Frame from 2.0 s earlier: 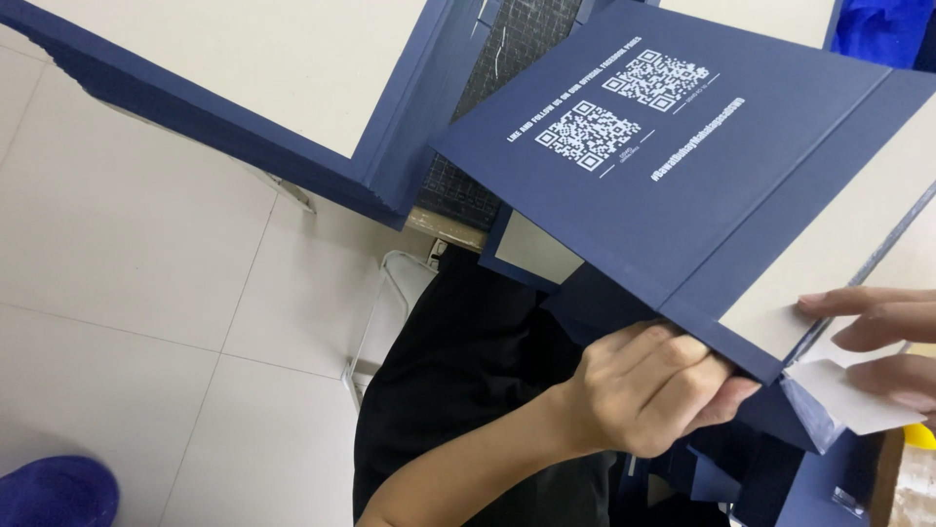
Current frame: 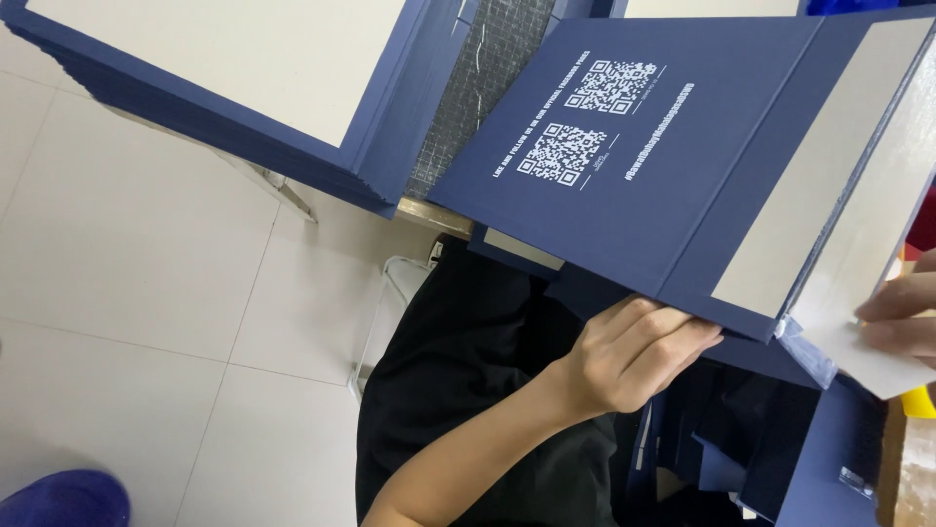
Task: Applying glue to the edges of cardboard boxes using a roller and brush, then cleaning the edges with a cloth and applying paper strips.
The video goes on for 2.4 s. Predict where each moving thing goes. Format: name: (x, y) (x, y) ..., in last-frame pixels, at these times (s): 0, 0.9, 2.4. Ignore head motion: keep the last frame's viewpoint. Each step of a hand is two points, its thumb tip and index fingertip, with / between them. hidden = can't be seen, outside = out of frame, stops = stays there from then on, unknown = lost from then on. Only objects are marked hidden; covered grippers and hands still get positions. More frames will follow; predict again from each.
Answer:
navy cardboard box with QR-code lid: (709, 198) (706, 200) (741, 200)
small white paper strip: (875, 357) (755, 370) (826, 293)
right hand: (863, 378)/(852, 334) (863, 352)/(845, 361) (839, 281)/(855, 290)

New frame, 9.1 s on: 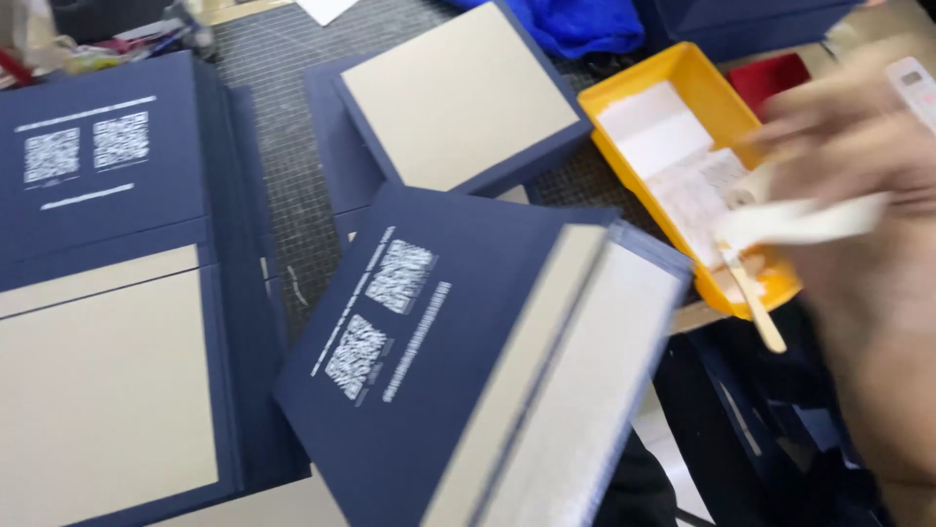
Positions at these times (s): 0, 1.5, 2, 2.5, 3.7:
small white paper strip: (801, 222) hidden hidden (754, 228) (754, 228)
right hand: (765, 192)/(781, 203) (547, 35)/(565, 27) (567, 34)/(579, 22) (541, 81)/(529, 57) (650, 191)/(646, 208)

